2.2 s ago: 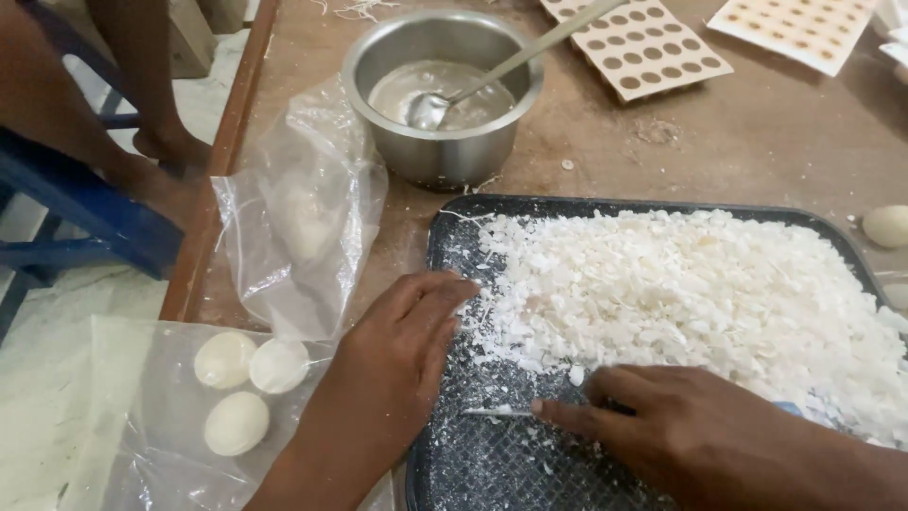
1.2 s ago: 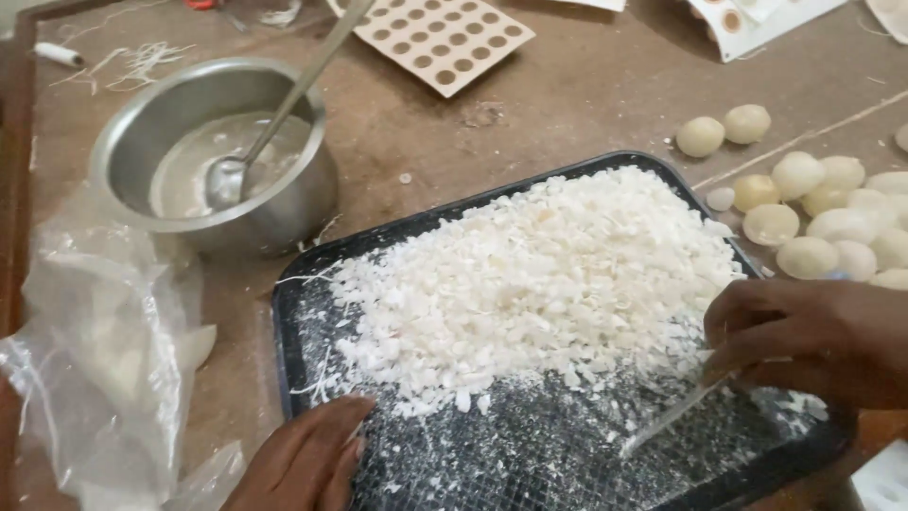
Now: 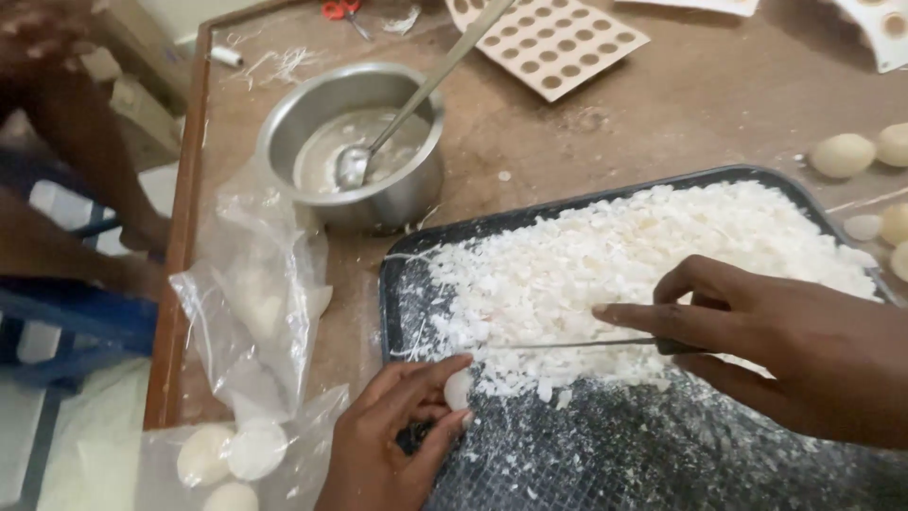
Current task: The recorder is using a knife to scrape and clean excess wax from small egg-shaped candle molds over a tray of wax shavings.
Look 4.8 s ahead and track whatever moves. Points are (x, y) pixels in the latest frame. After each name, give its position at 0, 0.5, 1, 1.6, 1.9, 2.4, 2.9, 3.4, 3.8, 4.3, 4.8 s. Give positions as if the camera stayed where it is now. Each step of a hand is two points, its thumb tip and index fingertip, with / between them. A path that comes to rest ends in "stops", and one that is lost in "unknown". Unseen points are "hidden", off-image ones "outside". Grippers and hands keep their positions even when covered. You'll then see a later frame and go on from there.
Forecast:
small knife with black and blue handle: (617, 342) (578, 400) (574, 402) (576, 410) (564, 405) (503, 404) (474, 411) (547, 418) (572, 415) (578, 410) (571, 416)
small white wax piece: (458, 387) (459, 426) (460, 423) (461, 431) (460, 433) (459, 432) (455, 431) (453, 434) (444, 419) (466, 418) (481, 424)
left hand: (463, 415)/(467, 350) (473, 475)/(463, 409) (469, 460)/(465, 405) (474, 473)/(463, 421) (474, 467)/(463, 421) (473, 467)/(462, 420) (470, 470)/(455, 422) (463, 470)/(459, 412) (422, 448)/(451, 415) (470, 440)/(469, 410) (483, 448)/(479, 418)
right hand: (683, 380)/(614, 331) (688, 428)/(615, 383) (699, 496)/(609, 395) outside/(612, 414) (677, 509)/(602, 399) (606, 392)/(522, 389) (567, 361)/(520, 376) (625, 505)/(560, 433) outside/(609, 418) outside/(621, 417) outside/(611, 426)

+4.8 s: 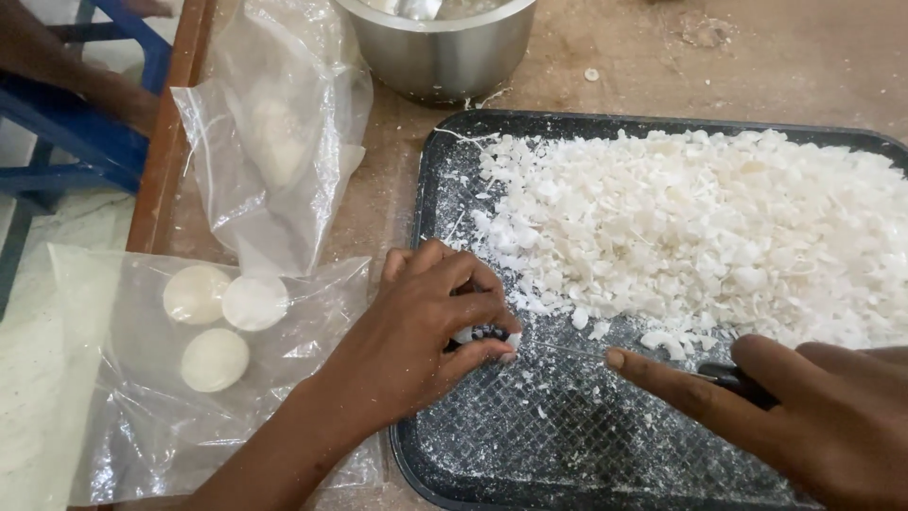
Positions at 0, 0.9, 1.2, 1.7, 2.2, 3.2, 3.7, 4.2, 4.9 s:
small knife with black and blue handle: (599, 356) (592, 366) (586, 372) (574, 352) (552, 348) (564, 382) (567, 381) (567, 379) (560, 388)
right hand: outside/(637, 377) outside/(639, 391) outside/(626, 403) (715, 416)/(607, 364) (621, 389)/(532, 344) (668, 465)/(591, 412) outside/(606, 409) (664, 450)/(589, 395) (659, 463)/(584, 412)

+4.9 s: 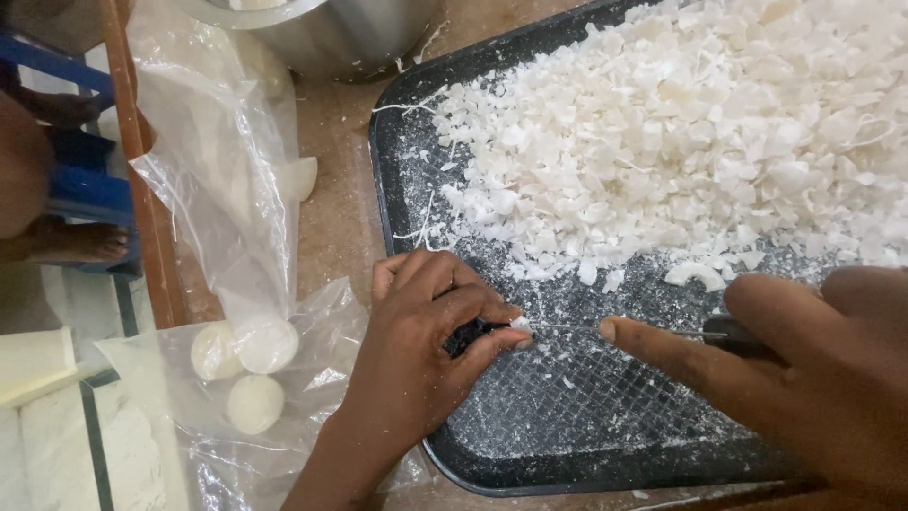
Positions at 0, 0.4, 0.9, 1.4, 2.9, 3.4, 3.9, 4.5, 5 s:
small knife with black and blue handle: (593, 329) (584, 319) (595, 317) (597, 329) (563, 322) (623, 337) (620, 280) (664, 295) (606, 319)
small white wax piece: (519, 325) (519, 322) (516, 321) (517, 326) (505, 327) (460, 317) (461, 336) (459, 314) (501, 341)
left hand: (526, 347)/(512, 318) (525, 340)/(513, 315) (517, 340)/(520, 307) (521, 352)/(521, 314) (512, 339)/(511, 292) (465, 324)/(473, 283) (463, 362)/(477, 308) (459, 326)/(461, 294) (507, 370)/(503, 320)
right hand: (721, 385)/(625, 349) (731, 342)/(617, 323) (724, 440)/(644, 343) (731, 389)/(642, 347) (707, 457)/(623, 353) (712, 460)/(633, 356) (734, 314)/(634, 285) (764, 359)/(666, 351) (750, 376)/(650, 324)

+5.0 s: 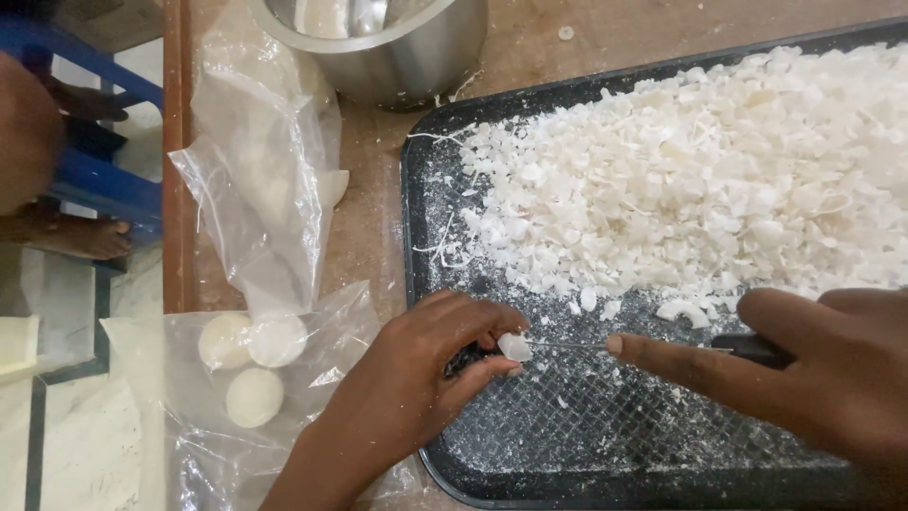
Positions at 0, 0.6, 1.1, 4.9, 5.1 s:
small knife with black and blue handle: (603, 346) (612, 355) (612, 364) hidden (629, 350)
small white wax piece: (515, 346) (526, 363) (531, 362) (496, 353) (495, 355)
left hand: (518, 373)/(518, 327) (524, 392)/(513, 357) (530, 396)/(527, 348) (506, 382)/(485, 357) (506, 385)/(484, 357)
right hand: (731, 408)/(642, 355) (714, 430)/(640, 367) (731, 427)/(649, 374) unknown

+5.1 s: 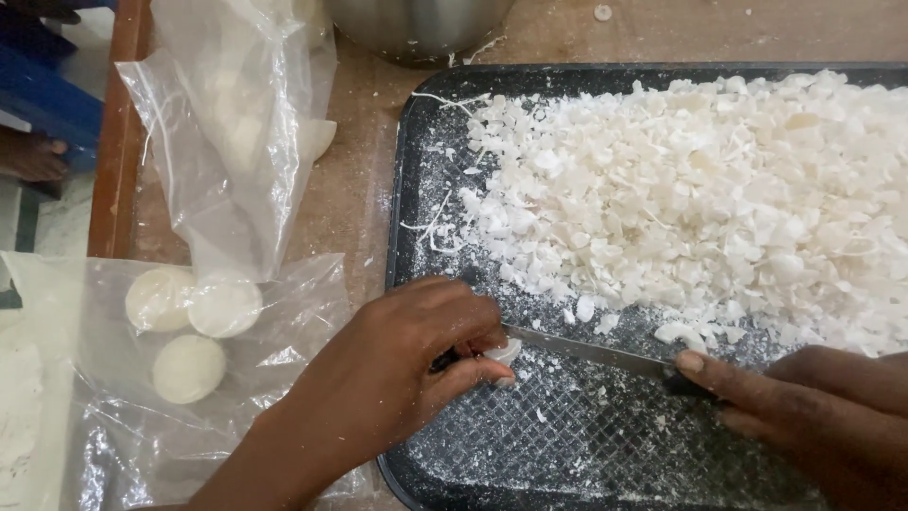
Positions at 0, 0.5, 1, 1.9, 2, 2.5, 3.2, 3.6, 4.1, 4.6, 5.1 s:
small knife with black and blue handle: (624, 361) (619, 364) (600, 372) (593, 361) (597, 350) (593, 366) (576, 373) (576, 357) (581, 342) (572, 356) (559, 373)
small white wax piece: (504, 351) (503, 351) (505, 355) (510, 365) (512, 360) (519, 342) (534, 340) (531, 350) (539, 343) (526, 335) (518, 339)
left hand: (511, 385)/(490, 351) (513, 384)/(482, 359) (512, 386)/(481, 360) (514, 394)/(491, 376) (516, 385)/(500, 365) (525, 368)/(509, 333) (529, 361)/(517, 343) (528, 369)/(524, 340) (541, 384)/(520, 336) (524, 356)/(512, 334) (524, 364)/(504, 335)
right hand: (750, 443)/(702, 364) (733, 439)/(697, 373) (718, 488)/(662, 393) (708, 467)/(653, 390) (711, 455)/(667, 373) (691, 460)/(641, 382) outside/(620, 401) (676, 463)/(627, 380) (674, 432)/(647, 351) (677, 443)/(640, 362) (665, 483)/(614, 392)

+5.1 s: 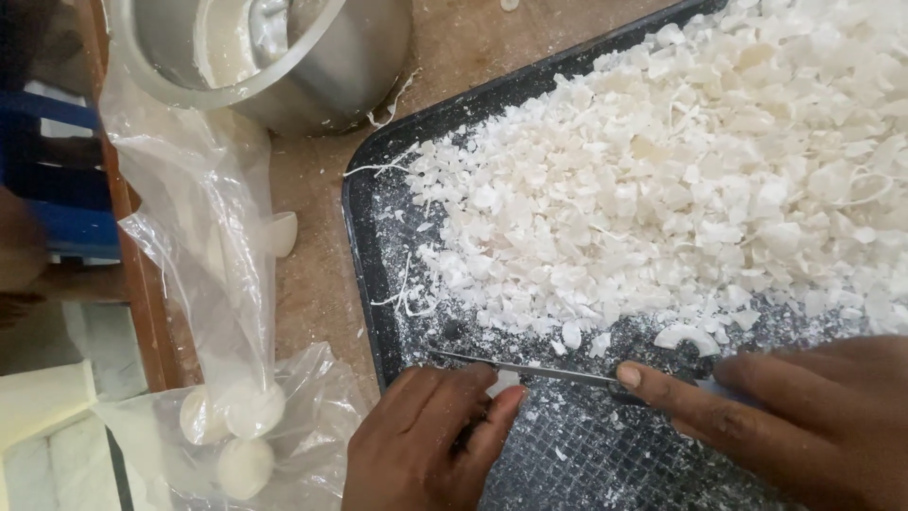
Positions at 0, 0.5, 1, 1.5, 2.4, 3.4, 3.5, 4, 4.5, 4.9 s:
small knife with black and blue handle: (582, 378) (579, 381) (585, 373) (605, 330) (588, 331) (579, 373) (577, 378) (580, 373) (583, 372) (587, 378)
small white wax piece: (504, 380) (508, 384) (509, 388) (492, 399) (485, 405) (508, 377) stops
left hand: (515, 404)/(488, 381) (516, 407)/(486, 398) (517, 414)/(495, 388) (504, 422)/(500, 375) (485, 397)/(485, 369) (514, 391)/(492, 389) (513, 390)/(491, 386) (521, 392)/(494, 386) (515, 394)/(501, 372) (525, 401)/(495, 386)
right hand: (719, 474)/(644, 385) outside/(644, 401) (733, 508)/(646, 390) (743, 414)/(672, 336) (726, 410)/(645, 330) (726, 496)/(643, 382) (729, 505)/(641, 396) (723, 509)/(638, 400) (723, 495)/(647, 391) (714, 466)/(666, 383)

